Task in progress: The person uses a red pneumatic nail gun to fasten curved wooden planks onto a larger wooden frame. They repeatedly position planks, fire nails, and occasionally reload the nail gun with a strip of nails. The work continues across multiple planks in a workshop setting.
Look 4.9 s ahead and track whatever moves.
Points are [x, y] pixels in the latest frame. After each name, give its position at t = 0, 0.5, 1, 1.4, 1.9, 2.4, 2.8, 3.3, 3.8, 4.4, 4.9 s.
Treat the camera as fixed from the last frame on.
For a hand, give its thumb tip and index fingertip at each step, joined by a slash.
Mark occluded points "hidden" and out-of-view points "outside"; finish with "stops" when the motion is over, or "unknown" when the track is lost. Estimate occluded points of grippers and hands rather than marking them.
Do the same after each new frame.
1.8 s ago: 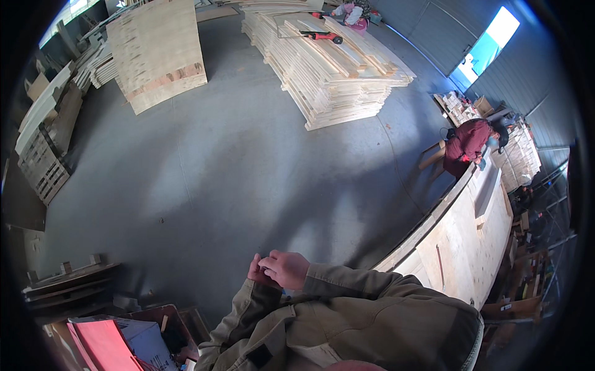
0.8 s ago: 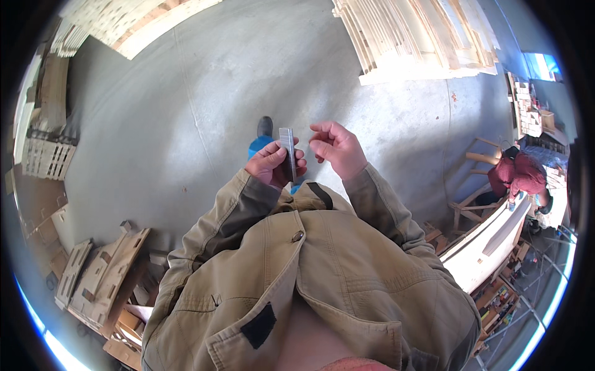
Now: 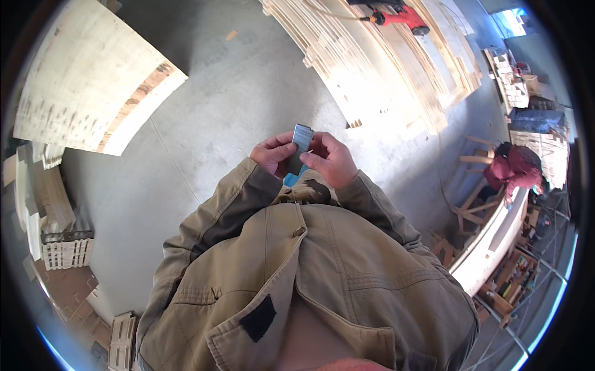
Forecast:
metal nail strip: [301, 146] [313, 73] [381, 36] [376, 23] [367, 21] [370, 25] [365, 18] [367, 12] [389, 8] stops
metal nail strip: [297, 148] [289, 66] [301, 13] outside outside outside outside [324, 3] [326, 6] [346, 0] [366, 20]
left hand: [291, 148]/[303, 136] [288, 64]/[285, 60] [300, 5]/[304, 6] outside outside outside outside [330, 6]/[327, 9] [333, 8]/[332, 13] outside/[356, 7] [341, 4]/[341, 8]
right hand: [304, 156]/[306, 140] [317, 65]/[314, 67] [389, 27]/[382, 27] [377, 19]/[378, 18] [368, 20]/[373, 23] [369, 24]/[373, 27] [360, 15]/[371, 22] [354, 10]/[368, 13] [386, 12]/[395, 16] [348, 0]/[348, 4] [365, 20]/[369, 24]

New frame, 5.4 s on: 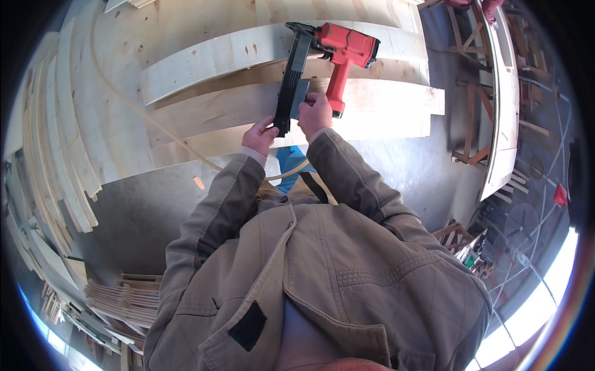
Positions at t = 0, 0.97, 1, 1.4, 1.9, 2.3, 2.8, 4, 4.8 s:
metal nail strip: [299, 98] [295, 82] [295, 82] [293, 85] [292, 85] [291, 85] [289, 90] [287, 93] [284, 95]
left hand: [276, 128]/[272, 116] [282, 135]/[272, 118] [283, 136]/[272, 118] [289, 143]/[274, 118] [283, 133]/[272, 137] [282, 135]/[283, 143] [282, 141]/[283, 147] [282, 145]/[277, 135] [269, 128]/[269, 130]
right hand: [301, 104]/[305, 98] [290, 96]/[302, 80] [291, 95]/[302, 82] [296, 94]/[305, 85] [294, 94]/[302, 82] [292, 93]/[303, 85] [291, 97]/[300, 88] [290, 99]/[299, 91] [286, 100]/[298, 94]

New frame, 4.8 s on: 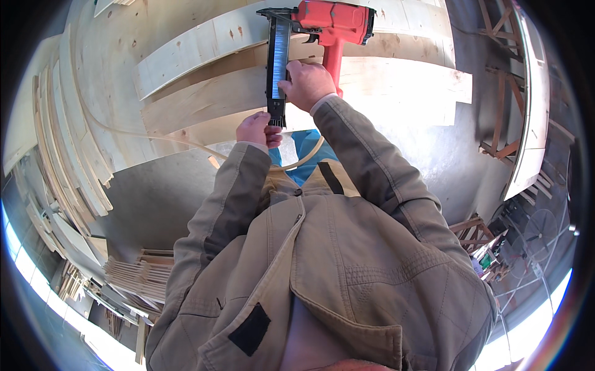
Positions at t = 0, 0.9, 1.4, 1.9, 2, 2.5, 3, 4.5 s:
red pneumatic nail gun: [325, 44] [322, 46] [321, 47] [320, 49] [321, 49] [343, 49] [349, 75] [401, 123]
beige air hose: [172, 140] [172, 140] [172, 140] [172, 140] [172, 140] [186, 162] [165, 169] [165, 148]
left hand: [266, 115]/[268, 116] [280, 123]/[278, 119] [283, 132]/[283, 116] [277, 138]/[263, 114] [272, 145]/[255, 122] [260, 174]/[251, 165] [205, 169]/[200, 163] [217, 124]/[210, 100]
right hand: [281, 84]/[294, 77] [323, 78]/[337, 70] [320, 63]/[325, 56] [320, 53]/[320, 53] [321, 54]/[320, 54] [352, 65]/[348, 59] [357, 88]/[349, 95] [398, 133]/[401, 120]

